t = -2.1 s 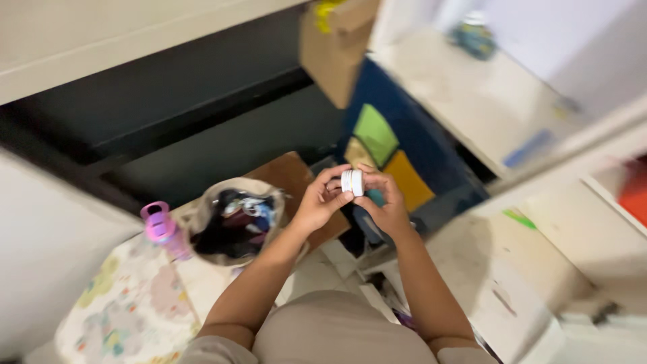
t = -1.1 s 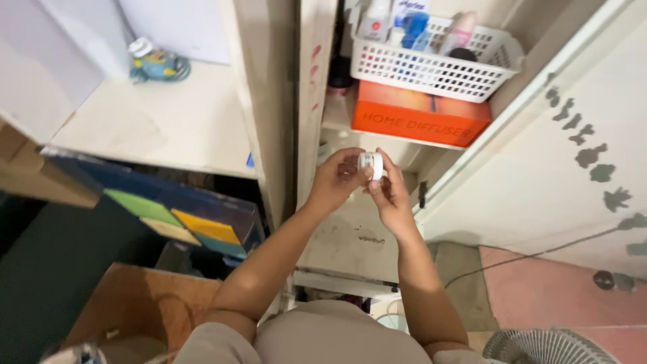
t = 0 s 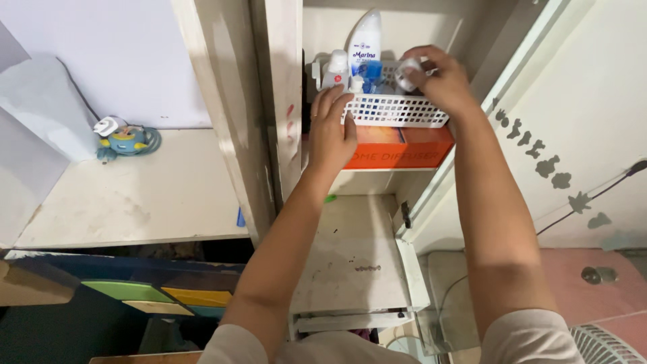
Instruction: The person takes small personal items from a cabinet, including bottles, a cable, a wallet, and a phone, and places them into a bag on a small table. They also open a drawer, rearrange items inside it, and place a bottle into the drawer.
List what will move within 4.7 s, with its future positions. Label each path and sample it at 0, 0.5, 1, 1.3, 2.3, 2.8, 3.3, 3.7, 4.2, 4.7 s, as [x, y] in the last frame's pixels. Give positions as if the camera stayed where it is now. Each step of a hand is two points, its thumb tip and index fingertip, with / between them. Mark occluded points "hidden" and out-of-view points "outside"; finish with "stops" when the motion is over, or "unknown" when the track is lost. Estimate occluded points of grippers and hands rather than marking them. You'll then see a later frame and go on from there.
small white jar: [408, 73] [395, 82] [392, 89] [393, 91] hidden hidden hidden hidden hidden hidden
left hand: [348, 116]/[350, 98] [349, 125]/[347, 92] [348, 126]/[348, 91] [347, 131]/[345, 91] [278, 311]/[275, 293] outside outside outside outside outside
right hand: [409, 73]/[412, 57] [392, 93]/[387, 78] [399, 87]/[400, 84] [429, 70]/[430, 77] [293, 286]/[291, 286] outside outside outside outside outside

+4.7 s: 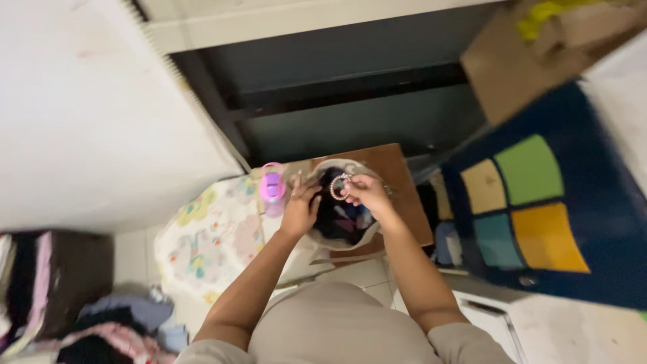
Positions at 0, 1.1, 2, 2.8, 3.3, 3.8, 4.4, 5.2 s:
pink spiral hair tie: [341, 187] outside outside stops
yellow tube with white cap: hidden hidden hidden [329, 185] [329, 188] [374, 177] [533, 282] outside
left hand: [317, 198]/[320, 188] [543, 143]/[552, 138] [415, 148]/[422, 141] [300, 200]/[304, 192] [304, 205]/[306, 192] [359, 181]/[349, 159] [520, 264]/[524, 256] outside
right hand: [345, 182]/[343, 182] outside [492, 111]/[489, 105] [317, 191]/[332, 173] [324, 181]/[325, 177] [402, 170]/[394, 171] [552, 291]/[520, 292] outside

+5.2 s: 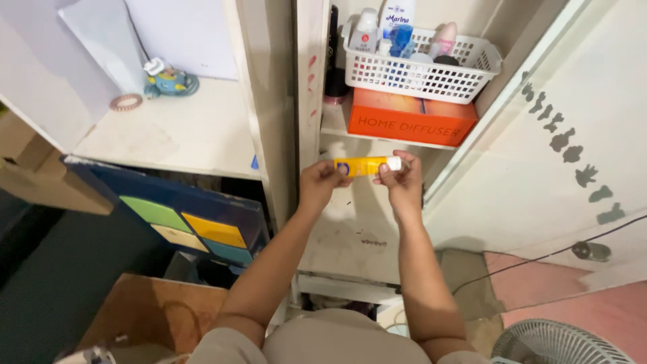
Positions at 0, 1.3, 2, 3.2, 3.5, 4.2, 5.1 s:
yellow tube with white cap: [366, 166] [445, 19] [407, 49] [400, 164] [405, 167] [445, 122] hidden
orange home diffuser box drawer: [409, 124] [409, 124] [409, 124] [407, 122] [409, 130] [403, 139] [408, 126]
left hand: [344, 167]/[344, 167] [375, 34]/[369, 7] [376, 51]/[396, 44] [377, 129]/[385, 111] [383, 132]/[387, 119] [383, 141]/[384, 132] [375, 130]/[359, 97]
right hand: [383, 166]/[395, 154] [448, 13]/outside [401, 48]/[406, 25] [415, 139]/[429, 116] [424, 141]/[432, 123] [453, 130]/[460, 122] [396, 156]/[410, 127]

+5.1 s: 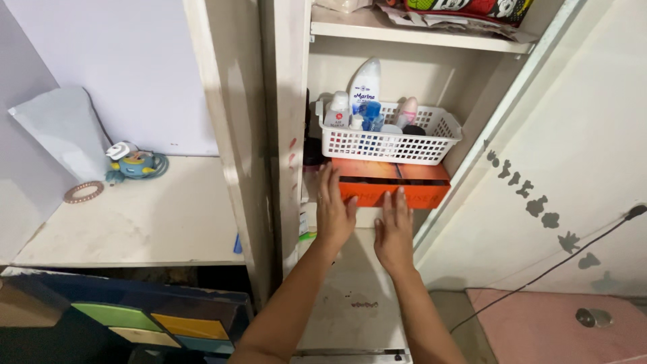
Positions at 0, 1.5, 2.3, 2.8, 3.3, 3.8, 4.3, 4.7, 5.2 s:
pink and white tube: hidden hidden hidden hidden hidden outside outside [261, 313] [381, 219]
left hand: [355, 198]/[336, 169] outside outside outside outside outside outside [251, 328]/[257, 320] [347, 247]/[338, 233]
right hand: [377, 220]/[387, 192] outside outside outside outside outside outside [278, 329]/[276, 318] [382, 225]/[385, 212]

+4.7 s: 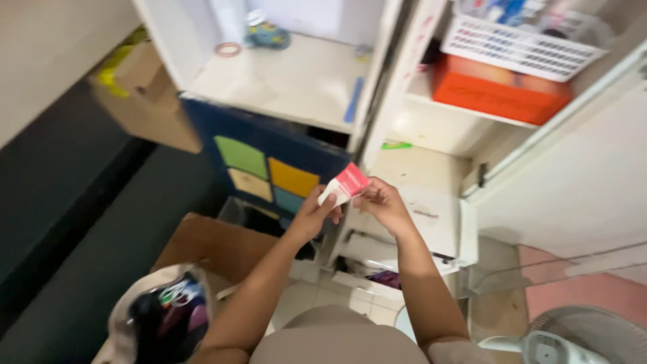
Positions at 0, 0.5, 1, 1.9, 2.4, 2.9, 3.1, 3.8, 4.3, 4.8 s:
pink and white tube: [344, 185] [474, 129] [475, 106] [510, 100] [505, 100] hidden hidden hidden hidden hidden
orange home diffuser box drawer: [495, 96] [495, 96] [495, 102] [484, 117] [494, 117] [492, 103] [492, 100] hidden hidden hidden
beige tote bag: [164, 315] [164, 315] [164, 315] [164, 315] [164, 315] [164, 315] [164, 315] [164, 315] [184, 308] [185, 306]
left hand: [333, 195]/[336, 193] [429, 152]/[422, 140] [446, 122]/[438, 101] [450, 118]/[458, 97] [450, 112]/[459, 95] [431, 133]/[433, 91] [399, 176]/[406, 149] [235, 265]/[237, 254] [151, 345]/[149, 328] [147, 358]/[138, 337]
right hand: [357, 199]/[356, 191] [473, 137]/[479, 125] [480, 120]/[488, 107] [515, 108]/[532, 97] [504, 129]/[515, 117] [461, 135]/[490, 104] [433, 167]/[434, 156] [254, 252]/[251, 253] [198, 297]/[189, 300] [170, 303]/[169, 301]

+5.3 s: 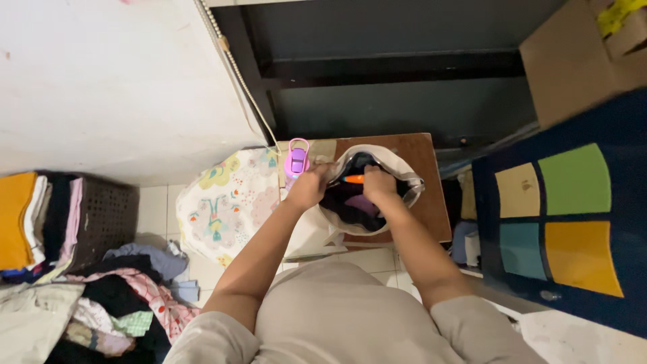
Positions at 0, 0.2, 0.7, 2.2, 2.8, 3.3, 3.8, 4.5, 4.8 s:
orange tube with green cap: [355, 179] [375, 173] [450, 201] outside outside hidden hidden hidden hidden
left hand: [322, 181]/[334, 164] [335, 171]/[339, 158] [443, 197]/[452, 173] outside outside outside outside [556, 331]/[584, 335] [486, 258]/[496, 256]
right hand: [367, 175]/[367, 171] [393, 157]/[388, 161] [478, 207]/[454, 227] outside outside outside outside outside [506, 290]/[503, 277]

